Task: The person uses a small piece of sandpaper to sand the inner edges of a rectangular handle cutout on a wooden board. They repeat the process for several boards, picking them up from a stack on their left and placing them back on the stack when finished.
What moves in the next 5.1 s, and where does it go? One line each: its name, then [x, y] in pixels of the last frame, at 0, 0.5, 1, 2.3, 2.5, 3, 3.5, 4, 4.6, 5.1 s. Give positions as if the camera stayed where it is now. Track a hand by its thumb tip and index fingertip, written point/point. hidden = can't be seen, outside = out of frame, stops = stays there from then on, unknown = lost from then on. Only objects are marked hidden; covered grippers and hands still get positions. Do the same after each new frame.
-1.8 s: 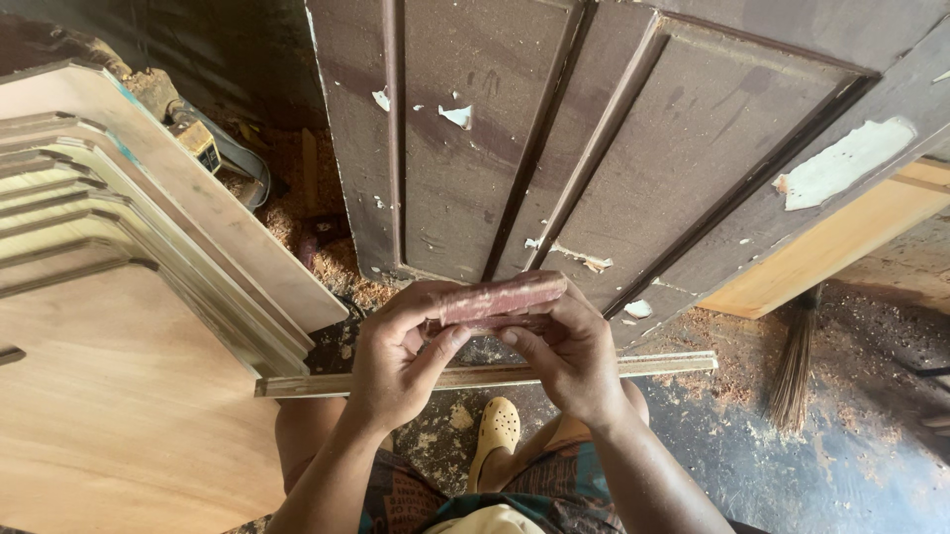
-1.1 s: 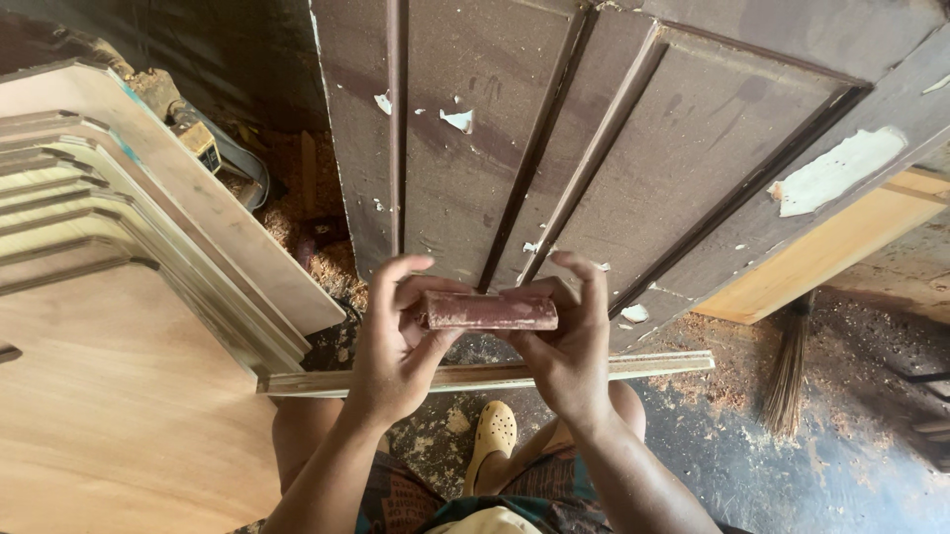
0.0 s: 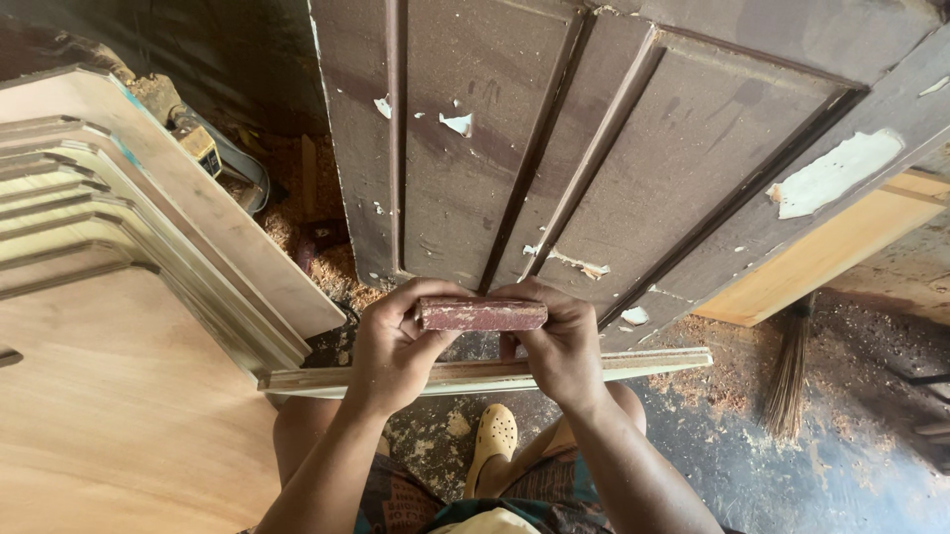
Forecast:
folded reddish sandpaper: [481, 314] [472, 328] [482, 322] [536, 285] [636, 331] [531, 356] [522, 330] [533, 328] [509, 328] [505, 335]
pale wooden board with handle cutout: [484, 377] [484, 377] [484, 377] [484, 377] [484, 377] [478, 360] [464, 351] [464, 359] [471, 362] [470, 367]
left hand: [455, 319]/[461, 299] [445, 328]/[458, 314] [448, 316]/[458, 301] [498, 329]/[491, 302] [495, 346]/[473, 304] [498, 321]/[453, 322] [494, 311]/[452, 300] stops
right hand: [504, 311]/[489, 305] [507, 342]/[487, 316] [517, 329]/[493, 310] [538, 303]/[520, 291] [634, 360]/[617, 352] [542, 371]/[546, 350] [532, 349]/[538, 321] [536, 338]/[536, 309] [523, 331]/[521, 321] [531, 335]/[524, 322]

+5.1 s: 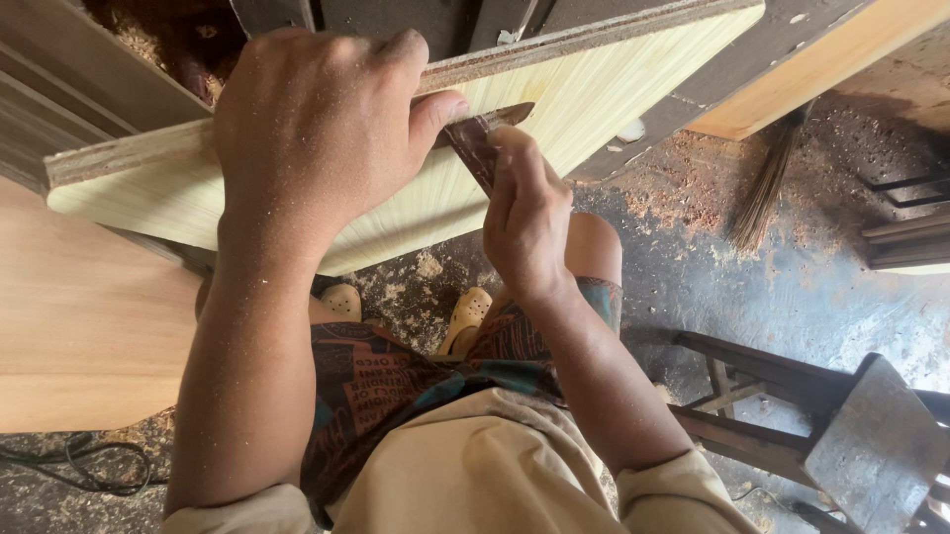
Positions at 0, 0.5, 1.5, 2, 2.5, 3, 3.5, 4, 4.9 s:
folded reddish sandpaper: [473, 151] [466, 150] [483, 141] [480, 140] [486, 134] [424, 147] [403, 164] [415, 139] [516, 110]
pale wooden board with handle cutout: [426, 185] [422, 181] [415, 180] [415, 183] [416, 178] [407, 168] [411, 160] [403, 140] [411, 159]
left hand: [460, 97]/[386, 97] [457, 97]/[387, 87] [450, 97]/[380, 89] [449, 99]/[377, 90] [387, 106]/[324, 88] [388, 98]/[321, 85] [388, 94]/[311, 96] [384, 87]/[309, 81] [374, 79]/[308, 81]
right hand: [512, 146]/[501, 129] [463, 181]/[479, 154] [489, 160]/[500, 110] [471, 166]/[472, 117] [487, 154]/[484, 103] [463, 174]/[430, 135] [394, 190]/[397, 130] [452, 166]/[443, 116] [484, 143]/[480, 109]

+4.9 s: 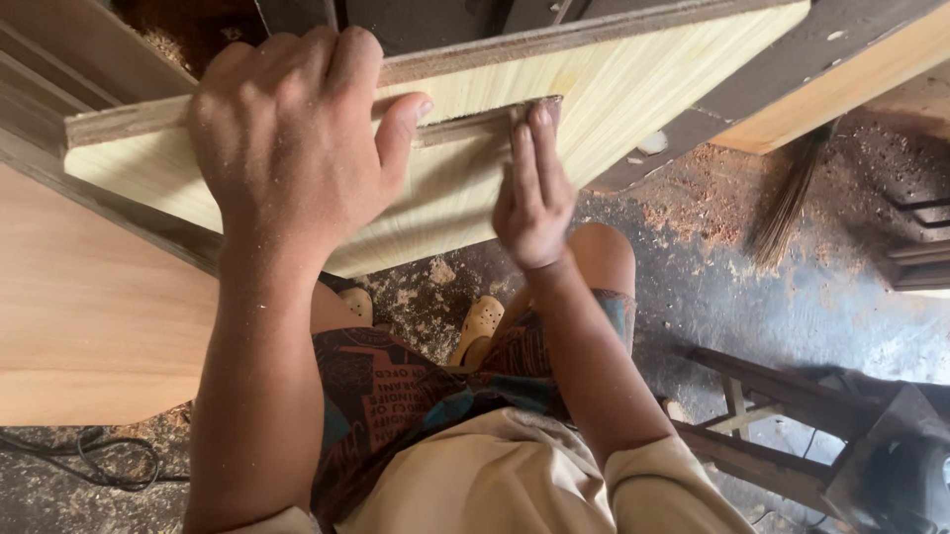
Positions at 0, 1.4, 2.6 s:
left hand: [407, 89]/[343, 91] [407, 98]/[336, 95] [376, 88]/[306, 101]
right hand: [506, 152]/[505, 119] [483, 150]/[468, 142] [494, 166]/[461, 118]

